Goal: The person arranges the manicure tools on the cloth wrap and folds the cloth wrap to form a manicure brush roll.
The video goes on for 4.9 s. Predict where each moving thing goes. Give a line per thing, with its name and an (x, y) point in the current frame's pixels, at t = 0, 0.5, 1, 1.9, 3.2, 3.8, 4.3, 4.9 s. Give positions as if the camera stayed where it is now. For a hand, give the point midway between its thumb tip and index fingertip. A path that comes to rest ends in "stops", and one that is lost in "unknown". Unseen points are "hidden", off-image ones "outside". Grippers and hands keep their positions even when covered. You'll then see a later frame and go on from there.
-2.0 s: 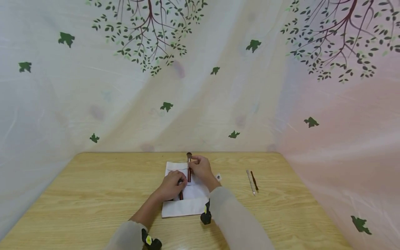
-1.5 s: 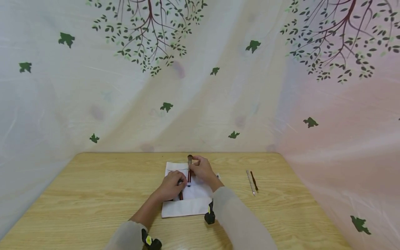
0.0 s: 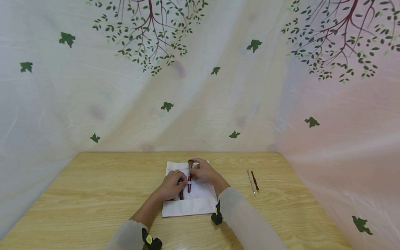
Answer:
fluffy brush with red handle: (190, 176) (190, 177) (189, 178) (189, 184) (189, 187) stops
right hand: (190, 166) (189, 166) (189, 165) (189, 173) (191, 178) (195, 174) (211, 168) (241, 165)

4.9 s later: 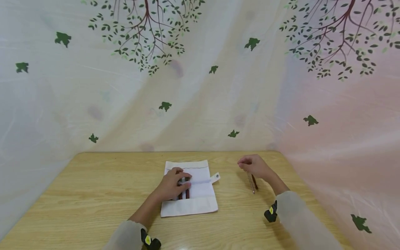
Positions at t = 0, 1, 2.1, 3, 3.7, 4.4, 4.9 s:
thin red brush: (255, 182) (255, 182) (255, 180) (256, 178) (257, 178) (257, 178) (241, 165)
right hand: (239, 164) (252, 170) (251, 172) (249, 171) (251, 171) (251, 172) (236, 158)

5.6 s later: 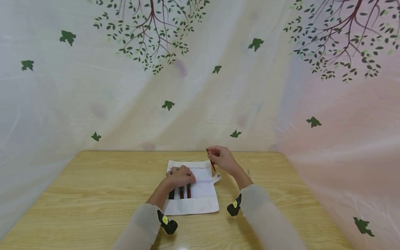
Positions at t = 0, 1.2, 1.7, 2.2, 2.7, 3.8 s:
thin red brush: (211, 160) (199, 166) (197, 168) (197, 172) (197, 177) (197, 185)
right hand: (208, 153) (200, 157) (199, 159) (197, 163) (197, 168) (198, 174)

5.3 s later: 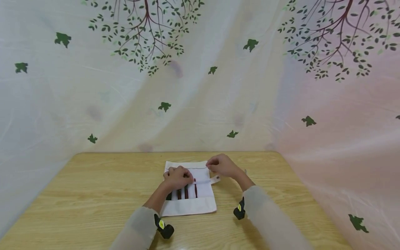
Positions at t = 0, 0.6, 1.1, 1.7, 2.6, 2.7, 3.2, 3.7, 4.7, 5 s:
metal cuticle pusher: (246, 172) (246, 172) (246, 172) (249, 182) (249, 181) (249, 180) (249, 181) (248, 178) (218, 165) (209, 165)
right hand: (208, 166) (227, 166) (241, 170) (245, 172) (245, 173) (244, 173) (244, 173) (241, 166) (215, 148) (208, 147)

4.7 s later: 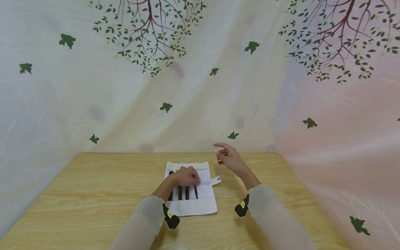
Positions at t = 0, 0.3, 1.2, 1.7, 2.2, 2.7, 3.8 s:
metal cuticle pusher: (219, 165) (210, 165) (201, 166) (201, 170) (201, 176) (202, 178) (201, 184)
right hand: (216, 149) (209, 148) (203, 155) (202, 159) (200, 165) (201, 168) (201, 171)

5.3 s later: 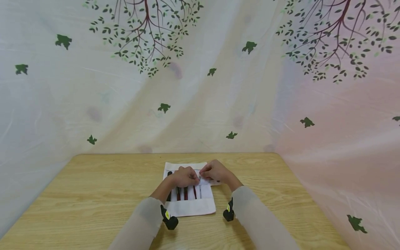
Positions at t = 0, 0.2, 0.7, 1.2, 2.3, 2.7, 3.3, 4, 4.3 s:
metal cuticle pusher: (200, 187) (200, 187) (200, 187) (200, 187) (195, 183) (197, 182) (197, 182) (193, 182) (189, 179)
left hand: (199, 183) (199, 181) (191, 170) (183, 169) (171, 179) (170, 185) (172, 186) (172, 195) (175, 198)
right hand: (202, 174) (203, 172) (203, 173) (195, 189) (203, 202) (208, 196) (194, 211) (196, 211) (203, 203)

